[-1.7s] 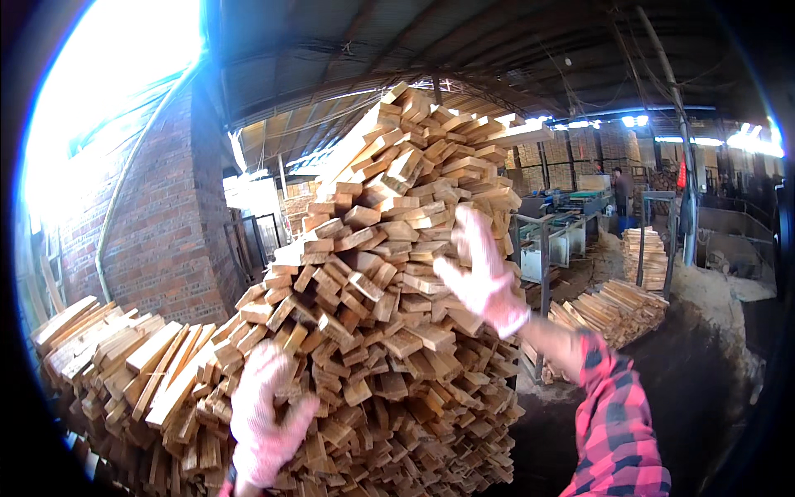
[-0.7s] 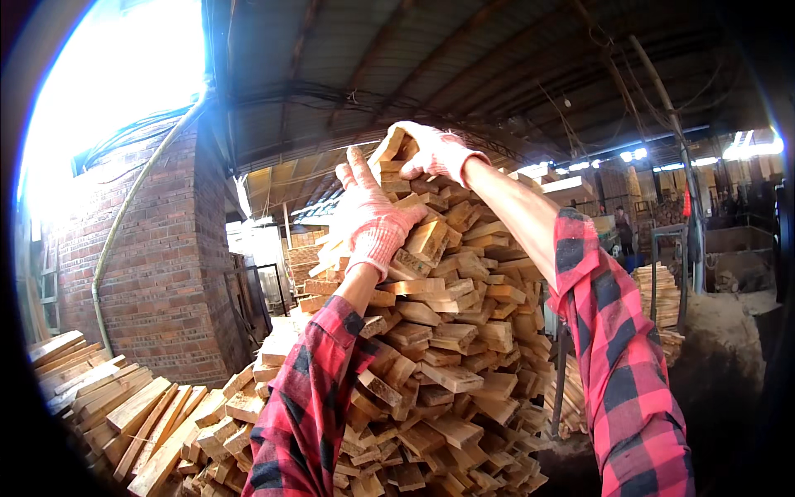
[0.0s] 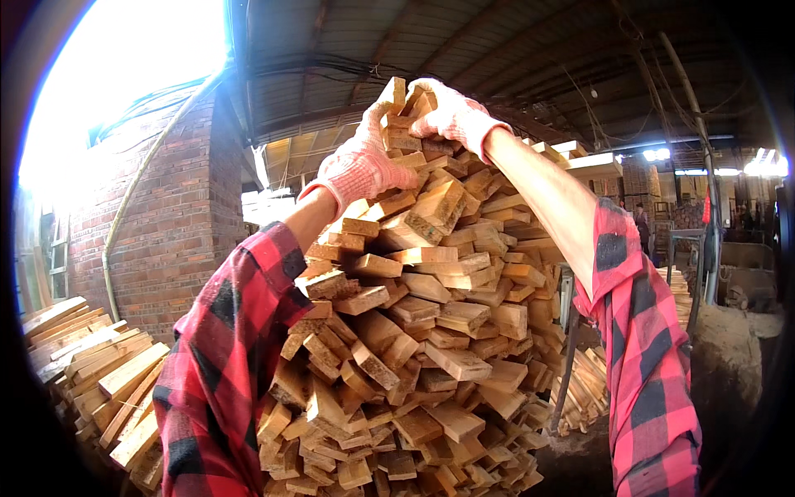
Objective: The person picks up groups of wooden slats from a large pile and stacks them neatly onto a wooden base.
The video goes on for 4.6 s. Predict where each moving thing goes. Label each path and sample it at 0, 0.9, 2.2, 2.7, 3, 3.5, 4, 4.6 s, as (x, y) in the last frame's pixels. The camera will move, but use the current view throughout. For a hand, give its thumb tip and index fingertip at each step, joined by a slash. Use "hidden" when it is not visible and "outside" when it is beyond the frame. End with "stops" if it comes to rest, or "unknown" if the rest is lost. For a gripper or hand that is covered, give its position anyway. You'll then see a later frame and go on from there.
bundle of wooden slats: (402, 122) (247, 198) (155, 443) outside outside hidden hidden hidden
left hand: (414, 184)/(375, 101) (297, 254)/(233, 180) (128, 461)/(144, 450) outside outside unknown
right hand: (413, 132)/(412, 89) (260, 200)/(247, 150) unknown

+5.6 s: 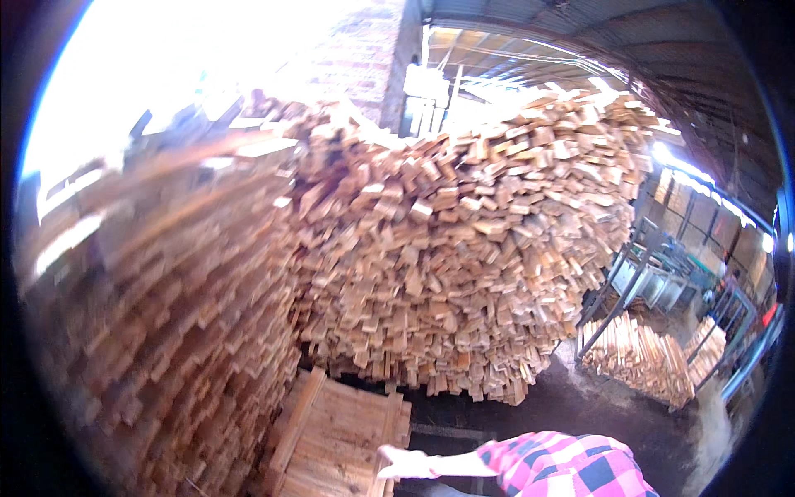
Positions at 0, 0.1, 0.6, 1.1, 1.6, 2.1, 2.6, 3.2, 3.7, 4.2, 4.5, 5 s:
bundle of uneven wooden slats: hidden hidden (529, 102) (507, 110) (505, 111) (520, 87) (539, 90) (494, 92) (485, 90) (504, 127) (499, 123) (484, 156)
left hand: outside outside (367, 259)/(355, 253) (496, 103)/(493, 114) (503, 104)/(501, 113) (515, 81)/(518, 90) (529, 73)/(531, 83) (492, 83)/(498, 87) (483, 89)/(486, 84) (485, 102)/(483, 131) (501, 100)/(486, 122) (487, 140)/(473, 153)
right hand: (381, 475)/(382, 452) (409, 421)/(416, 401) (556, 142)/(573, 127) (505, 94)/(507, 82) (506, 106)/(513, 93) (549, 75)/(556, 74) (542, 126)/(551, 83) (511, 107)/(504, 80) (524, 103)/(506, 75) (515, 160)/(508, 142) (503, 188)/(495, 156) (507, 167)/(492, 180)

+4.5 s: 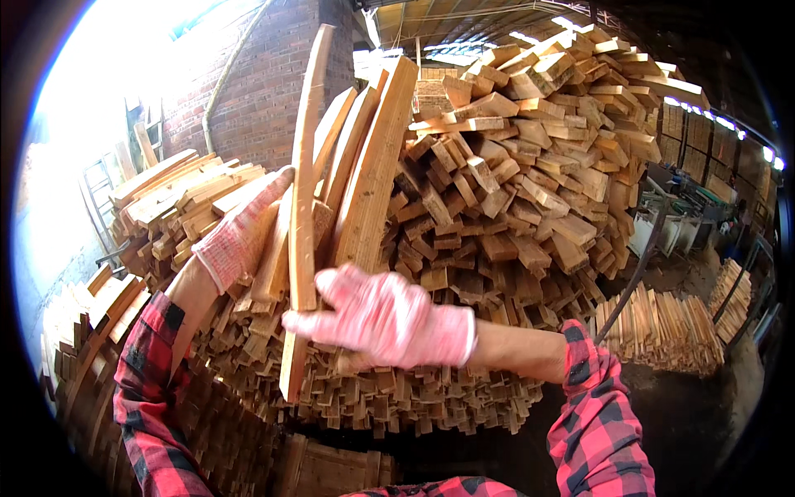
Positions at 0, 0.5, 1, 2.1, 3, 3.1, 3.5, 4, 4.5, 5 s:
bundle of uneven wooden slats: (333, 205) (361, 235) (351, 294) (324, 495) (304, 495) (302, 485) stops
bundle of broad wooden slats: hidden hidden hidden hidden hidden hidden (421, 137) (421, 137) (482, 65) (470, 73)
left hand: (295, 185)/(320, 206) (341, 226)/(347, 234) (368, 363)/(370, 340) outside/(341, 495) outside/(347, 495) (335, 489)/(341, 490) (359, 465)/(356, 457) (480, 151)/(436, 101) (502, 87)/(468, 48) (487, 89)/(463, 56)
right hand: (341, 345)/(300, 316) (395, 249)/(398, 250) (398, 392)/(405, 322) (318, 492)/outside outside/(341, 491) outside/(340, 484) (426, 426)/(438, 390) (556, 110)/(603, 52) (502, 80)/(518, 34) (497, 94)/(499, 43)

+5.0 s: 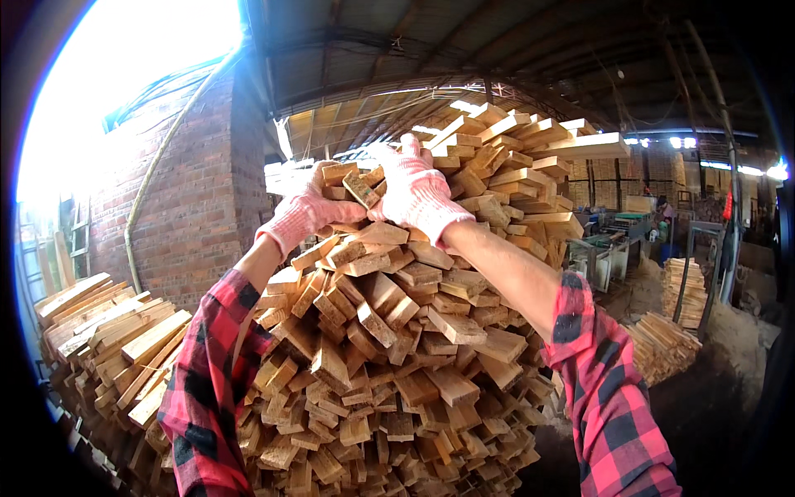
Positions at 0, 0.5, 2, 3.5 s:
bundle of broad wooden slats: (352, 189) (340, 199) (370, 320) hidden
left hand: (365, 211)/(339, 173) (349, 237)/(330, 188) (301, 368)/(323, 355) unknown
right hand: (376, 215)/(375, 152) (404, 225)/(369, 179) (446, 404)/(412, 344) unknown

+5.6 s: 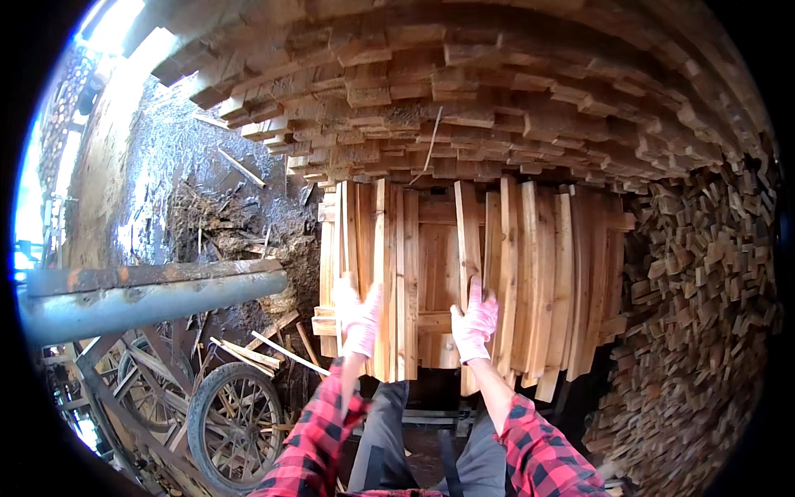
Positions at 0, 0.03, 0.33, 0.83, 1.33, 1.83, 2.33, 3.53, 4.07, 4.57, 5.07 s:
bundle of wooden slats: (373, 276) (376, 274) (377, 275) (440, 294) hidden hidden hidden hidden hidden hidden hidden
pale wooden slat: hidden hidden hidden hidden (365, 271) (355, 266) (324, 263) (322, 274) stops
tan wooden slat: hidden hidden hidden hidden hidden hidden hidden (427, 273) (400, 280) (340, 280) (340, 280)
left hand: (390, 292)/(358, 278) (370, 281)/(334, 270) (352, 272)/(344, 261) (423, 292)/(404, 282) (359, 279)/(355, 270) (372, 282)/(342, 270) (342, 274)/(323, 261) (324, 266)/(316, 253) (340, 267)/(322, 251) (332, 269)/(315, 253) (307, 273)/(318, 262)
right hand: (457, 308)/(481, 277) (458, 301)/(480, 269) (404, 280)/(424, 273) (457, 304)/(489, 285) (530, 273)/(564, 259) (530, 274)/(564, 260) (533, 276)/(568, 262) (427, 304)/(444, 270) (412, 299)/(426, 272) (431, 285)/(449, 262) (442, 282)/(464, 252)

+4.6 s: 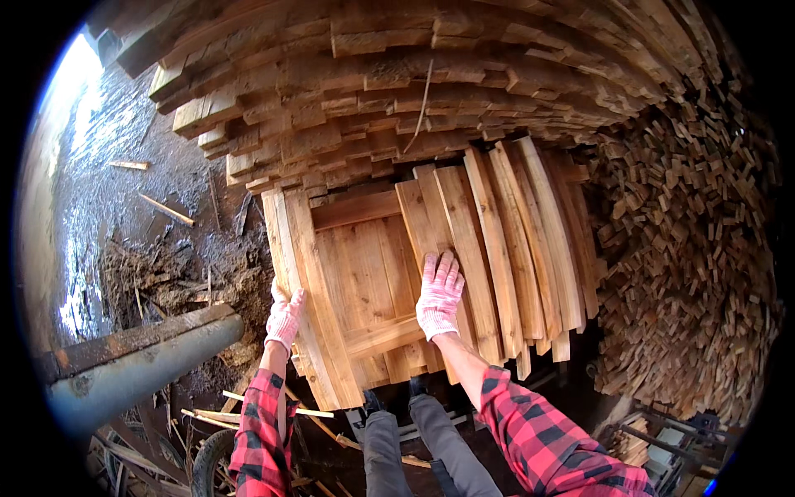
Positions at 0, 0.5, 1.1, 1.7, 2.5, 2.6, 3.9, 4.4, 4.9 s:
brown wooden slat: (429, 261) (435, 253) (371, 279) (337, 300) stops
wide wooden slat: hidden hidden (458, 275) (438, 272) (373, 301) stops
pair of narrow wooden slats: (494, 248) (494, 248) (494, 248) (494, 248) (506, 245) (514, 250) (499, 260) (452, 274) (449, 276)
left hand: (297, 295)/(271, 282) (266, 308)/(275, 293) (302, 294)/(288, 278) (305, 293)/(280, 277) (290, 290)/(272, 277) (301, 289)/(281, 275) (287, 292)/(274, 275) (279, 293)/(268, 277) (280, 299)/(269, 277)
right hand: (415, 282)/(429, 251) (429, 273)/(445, 235) (370, 303)/(376, 267) (417, 297)/(432, 262) (488, 261)/(509, 238) (502, 265)/(520, 246) (483, 272)/(507, 250) (422, 301)/(447, 265) (424, 300)/(453, 266)

